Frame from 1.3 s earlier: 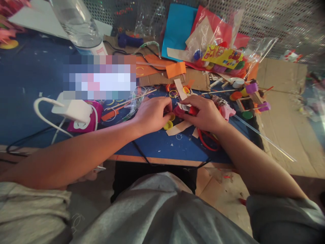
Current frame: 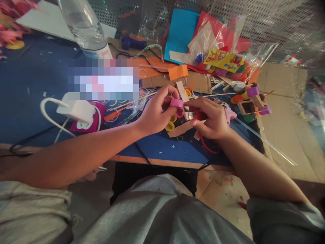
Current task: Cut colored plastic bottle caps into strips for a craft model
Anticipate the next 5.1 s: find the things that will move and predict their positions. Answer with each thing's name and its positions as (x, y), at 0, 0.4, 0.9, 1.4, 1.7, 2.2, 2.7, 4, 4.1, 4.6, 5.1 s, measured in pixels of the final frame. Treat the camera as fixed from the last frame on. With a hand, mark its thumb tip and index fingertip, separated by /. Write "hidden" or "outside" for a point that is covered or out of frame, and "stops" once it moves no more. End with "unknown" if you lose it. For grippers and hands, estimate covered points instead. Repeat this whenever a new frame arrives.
red and black utility knife: (198, 115) (196, 113) (196, 115) (200, 110) (200, 109) (200, 109) (197, 107) (192, 115) (192, 115) (192, 114) (194, 113)
left hand: (179, 105)/(177, 103) (177, 109)/(187, 105) (183, 117)/(190, 108) (187, 106)/(182, 101) (190, 109)/(181, 103) (191, 120)/(178, 105) (173, 92)/(177, 104) (189, 118)/(185, 107) (189, 118)/(185, 107) (190, 118)/(181, 105) (188, 118)/(182, 102)
right hand: (187, 128)/(180, 105) (182, 121)/(181, 109) (182, 120)/(180, 111) (187, 113)/(185, 106) (188, 113)/(186, 107) (184, 115)/(185, 103) (199, 109)/(183, 99) (182, 120)/(176, 108) (182, 120)/(176, 108) (183, 120)/(177, 106) (182, 119)/(178, 105)

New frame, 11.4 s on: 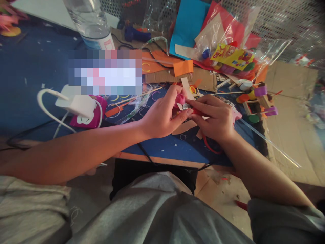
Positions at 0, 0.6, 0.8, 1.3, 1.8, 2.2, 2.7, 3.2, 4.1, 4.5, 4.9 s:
pink plastic bottle cap: (180, 100) (179, 101) (179, 101) (180, 101) (180, 102) (179, 103) (179, 104) (179, 106) (178, 106) (178, 108) (178, 110)
left hand: (192, 112)/(186, 101) (195, 113)/(184, 102) (195, 113)/(183, 104) (196, 114)/(186, 102) (199, 115)/(184, 105) (199, 115)/(183, 108) (194, 111)/(183, 101) (196, 114)/(180, 108) (197, 118)/(183, 101) (201, 120)/(179, 106) (197, 118)/(179, 110)
right hand: (186, 114)/(183, 101) (186, 112)/(184, 101) (187, 112)/(184, 102) (187, 111)/(186, 102) (187, 112)/(185, 102) (186, 112)/(185, 102) (187, 111)/(185, 100) (186, 114)/(184, 103) (187, 115)/(184, 103) (184, 117)/(182, 107) (183, 118)/(181, 108)

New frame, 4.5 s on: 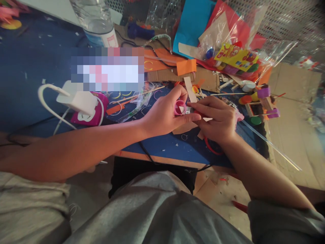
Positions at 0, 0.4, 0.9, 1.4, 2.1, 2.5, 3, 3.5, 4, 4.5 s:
pink plastic bottle cap: (180, 108) (181, 110) (180, 111) (184, 104) (184, 100) (186, 101) (183, 102) (183, 104) (184, 106) (183, 103)
red and black utility knife: (201, 115) (201, 116) (201, 117) (205, 109) (205, 108) (205, 110) (202, 113) stops
left hand: (204, 120)/(181, 106) (200, 118)/(182, 109) (195, 119)/(181, 111) (202, 111)/(190, 98) (200, 111)/(193, 96) (201, 123)/(197, 95) (199, 116)/(188, 101) (200, 117)/(186, 103) (200, 117)/(187, 106) (197, 113)/(190, 94)
right hand: (187, 117)/(185, 106) (186, 118)/(183, 108) (186, 119)/(182, 109) (191, 115)/(189, 99) (191, 116)/(190, 100) (191, 117)/(189, 100) (188, 116)/(186, 103) (188, 118)/(186, 103) (187, 117)/(186, 104) (189, 115)/(188, 101)

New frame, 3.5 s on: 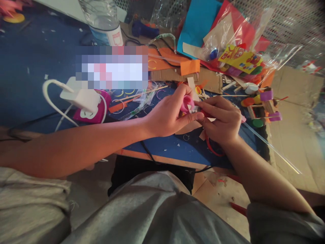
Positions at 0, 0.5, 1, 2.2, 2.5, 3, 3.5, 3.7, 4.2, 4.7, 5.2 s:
left hand: (204, 118)/(190, 104) (204, 118)/(191, 106) (201, 114)/(194, 94) (205, 118)/(193, 100) (209, 119)/(191, 103) (209, 118)/(193, 103) (211, 118)/(193, 106) (209, 118)/(194, 104) (210, 117)/(195, 103) (210, 118)/(194, 105) (210, 118)/(194, 106)

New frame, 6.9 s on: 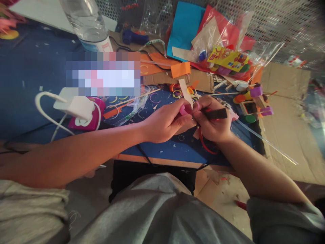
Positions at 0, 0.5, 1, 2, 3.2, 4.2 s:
red and black utility knife: (214, 115) (219, 108) (221, 106) (213, 119) (226, 117) (220, 114)
left hand: (195, 118)/(188, 116) (194, 119)/(189, 115) (194, 118)/(191, 111) (200, 124)/(191, 114) (206, 122)/(191, 122) (201, 120)/(191, 116)
right hand: (191, 115)/(192, 114) (194, 111)/(194, 110) (197, 107)/(196, 107) (186, 125)/(192, 119) (192, 121)/(192, 120) (189, 121)/(191, 117)

